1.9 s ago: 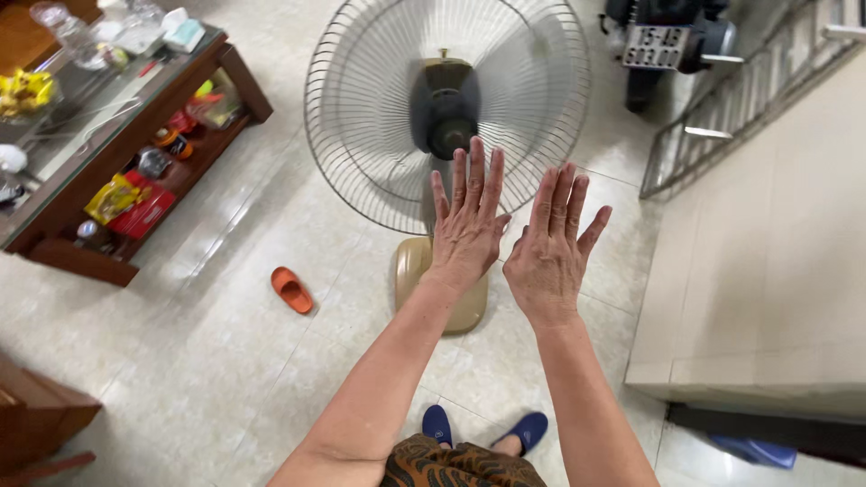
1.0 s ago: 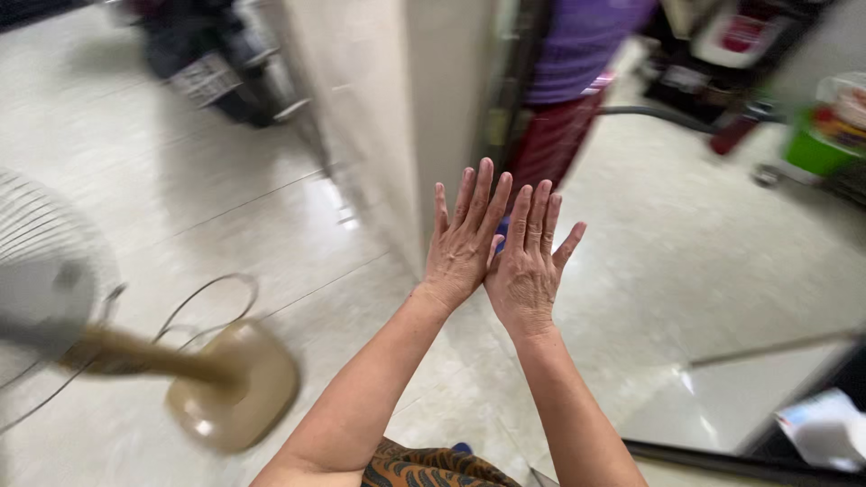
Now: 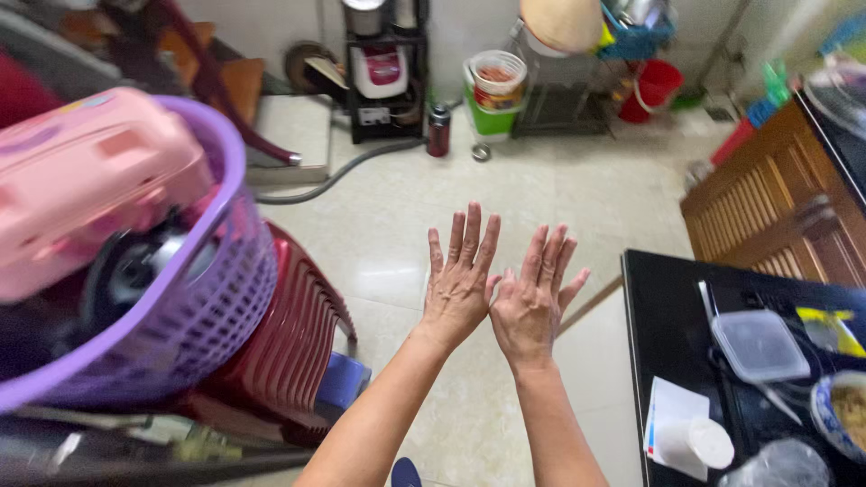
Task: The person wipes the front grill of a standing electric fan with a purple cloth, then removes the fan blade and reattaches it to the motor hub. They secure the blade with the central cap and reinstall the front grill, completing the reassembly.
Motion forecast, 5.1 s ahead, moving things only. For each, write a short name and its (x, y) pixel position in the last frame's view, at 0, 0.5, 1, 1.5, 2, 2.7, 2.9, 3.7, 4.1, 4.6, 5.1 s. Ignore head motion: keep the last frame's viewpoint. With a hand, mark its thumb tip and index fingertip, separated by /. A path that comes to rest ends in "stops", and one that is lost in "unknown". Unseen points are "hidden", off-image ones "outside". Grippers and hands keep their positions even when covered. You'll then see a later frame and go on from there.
wire front fan grill with gold badge: (842, 97) (842, 97) (842, 97) (842, 97) (842, 97) (842, 97) (842, 97) (855, 106) (859, 94) (861, 93) (845, 102)
purple cloth: (847, 64) (847, 64) (847, 64) (847, 64) (847, 64) (847, 64) (847, 64) outside outside (861, 124) (827, 152)
left hand: (497, 277)/(492, 217) (571, 192)/(584, 135) (654, 109)/(671, 65) (694, 89)/(722, 43) (758, 71)/(776, 34) (835, 77)/(849, 47) (839, 76)/(854, 53) (820, 116)/(835, 95) (843, 120)/(861, 93) (841, 121)/(860, 95) (830, 127)/(844, 104)
right hand: (507, 274)/(547, 229) (583, 176)/(635, 142) (660, 97)/(711, 68) (716, 79)/(766, 63) (772, 74)/(820, 68) (845, 78)/outside (855, 72)/outside outside outside (846, 132)/(857, 119) (832, 147)/(829, 144)

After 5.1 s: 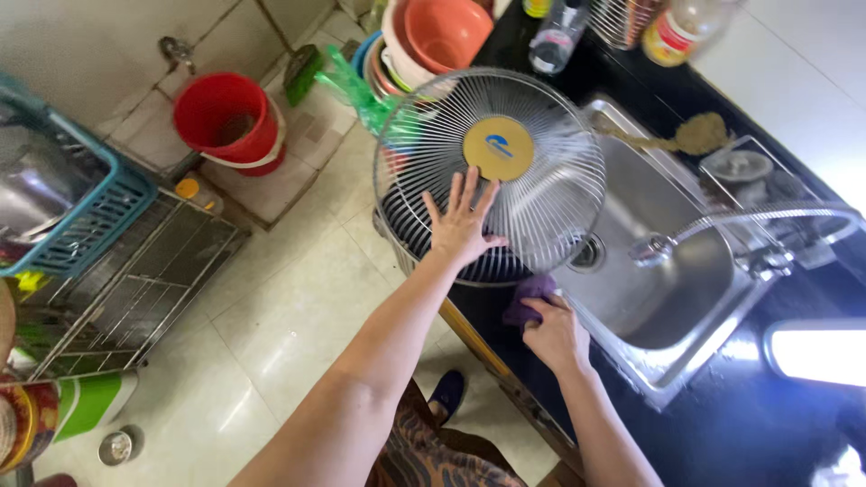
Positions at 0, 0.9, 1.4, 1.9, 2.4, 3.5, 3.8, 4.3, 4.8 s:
wire front fan grill with gold badge: (491, 173) (524, 195) (509, 151) (411, 139) (137, 288) outside outside outside outside
purple cloth: (530, 299) (545, 334) (545, 334) (545, 334) hidden hidden hidden hidden hidden
left hand: (505, 247)/(494, 181) (395, 194)/(404, 206) (326, 184)/(347, 205) (202, 290)/(237, 261) outside/(38, 468) outside outside outside outside
right hand: (533, 314)/(524, 293) (633, 266)/(612, 264) (630, 240)/(602, 239) (610, 217)/(580, 188) (431, 248)/(392, 235) outside outside outside outside

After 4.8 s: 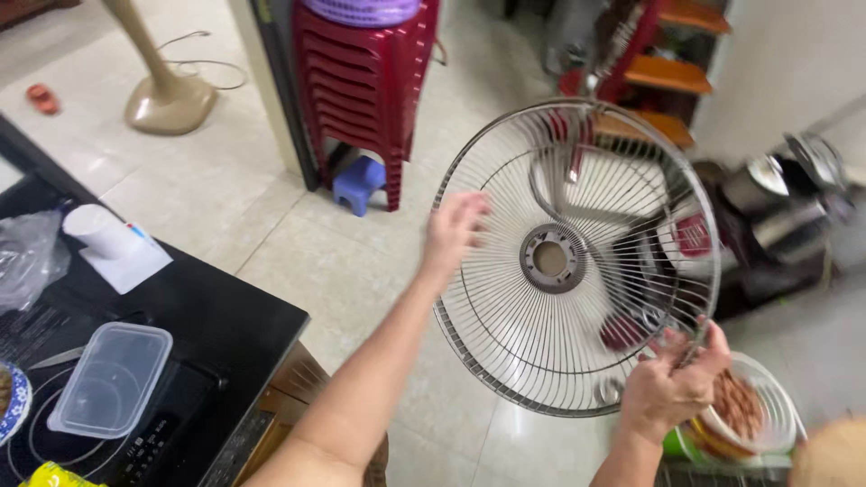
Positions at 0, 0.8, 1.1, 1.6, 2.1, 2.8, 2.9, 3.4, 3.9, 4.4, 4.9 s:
wire front fan grill with gold badge: (572, 257) (314, 147) (234, 88) outside outside outside outside outside outside outside outside
left hand: (475, 210)/(482, 203) (302, 94)/(288, 89) (223, 38)/(218, 41) outside outside outside outside outside outside outside outside
right hand: (683, 331)/(702, 319) (338, 135)/(347, 129) (244, 63)/(255, 64) outside outside outside outside outside outside outside outside

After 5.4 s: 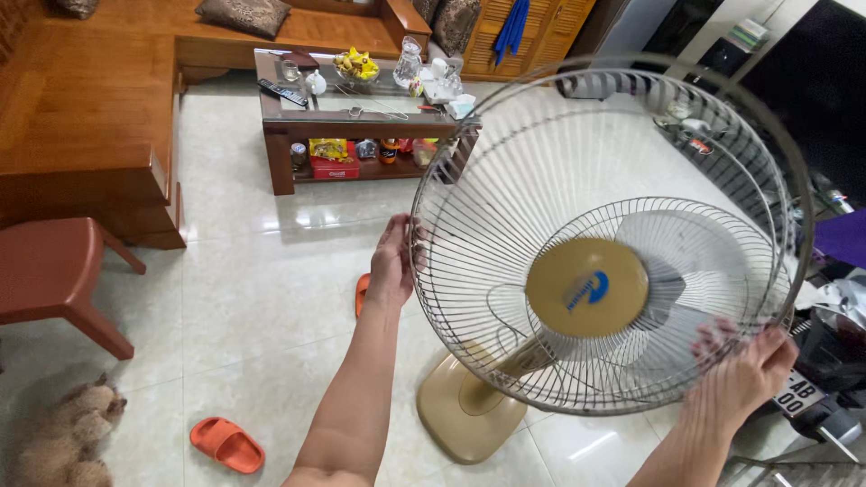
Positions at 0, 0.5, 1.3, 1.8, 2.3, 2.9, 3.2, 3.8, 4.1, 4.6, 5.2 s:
wire front fan grill with gold badge: (602, 250) (597, 336) (568, 305) (568, 286) (582, 283) (598, 285) (596, 286) (598, 301) (597, 286) (578, 292) (595, 336)
gray fan grill rim ring: (609, 235) (647, 308) (582, 484) (599, 347) (599, 351) (575, 347) (582, 361) (574, 339) (563, 373) (581, 344) (563, 424)
left hand: (397, 216)/(411, 219) (484, 245)/(493, 256) (556, 201)/(557, 214) (595, 207)/(590, 223) (594, 210)/(588, 224) (577, 199)/(577, 213) (576, 203)/(574, 216) (574, 216)/(574, 232) (583, 212)/(581, 228) (590, 229)/(584, 244) (605, 282)/(599, 299)
right hand: (780, 334)/(767, 327) (752, 436)/(737, 419) (715, 419)/(709, 421) (593, 280)/(600, 273) (611, 278)/(614, 281) (612, 296)/(615, 300) (599, 286)/(602, 291) (638, 310)/(637, 311) (595, 295)/(597, 301) (600, 291)/(603, 291) (629, 378)/(628, 378)

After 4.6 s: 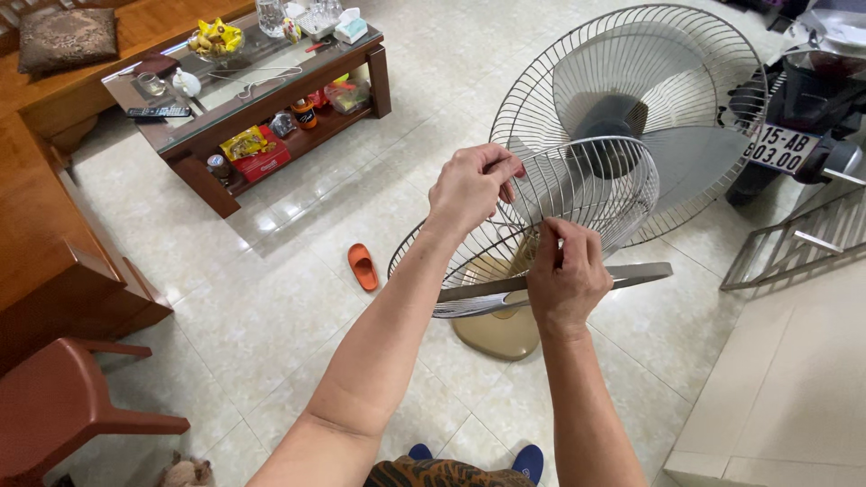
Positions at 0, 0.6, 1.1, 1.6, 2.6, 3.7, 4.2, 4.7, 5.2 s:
wire front fan grill with gold badge: (528, 230) (562, 266) (682, 387) outside outside outside (808, 462) outside outside
gray fan grill rim ring: (544, 283) (553, 358) (685, 465) outside outside outside outside outside outside
left hand: (520, 159)/(523, 176) (555, 209)/(557, 225) (707, 330)/(701, 346) outside outside (853, 449)/(850, 467) (770, 362)/(769, 378) (780, 371)/(774, 390) (791, 386)/(782, 403)
right hand: (549, 222)/(551, 222) (607, 295)/(606, 295) (712, 409)/(718, 415) outside outside outside outside outside outside

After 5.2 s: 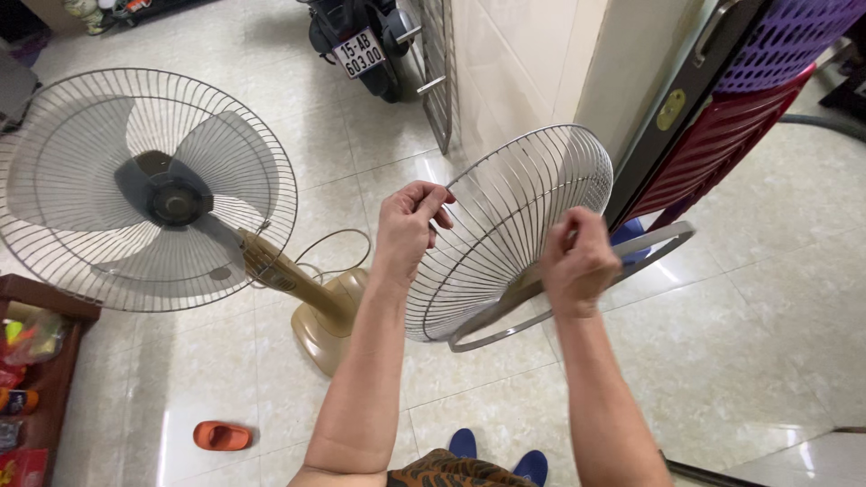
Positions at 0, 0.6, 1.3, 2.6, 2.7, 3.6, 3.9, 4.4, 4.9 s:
wire front fan grill with gold badge: (507, 233) (514, 228) (515, 225) (519, 243) (523, 239) (611, 304) (733, 257) outside outside
gray fan grill rim ring: (568, 287) (548, 291) (539, 316) (561, 317) (552, 324) (611, 315) (722, 243) outside outside
left hand: (439, 190)/(449, 202) (460, 187)/(469, 199) (459, 187)/(469, 199) (482, 192)/(490, 205) (483, 191)/(491, 205) (633, 267)/(623, 269) (732, 193)/(722, 201) outside outside
right hand: (569, 215)/(569, 215) (524, 234)/(529, 237) (559, 227)/(563, 226) (596, 243)/(592, 244) (602, 251)/(598, 253) (811, 267)/(798, 265) outside/(863, 325) outside outside

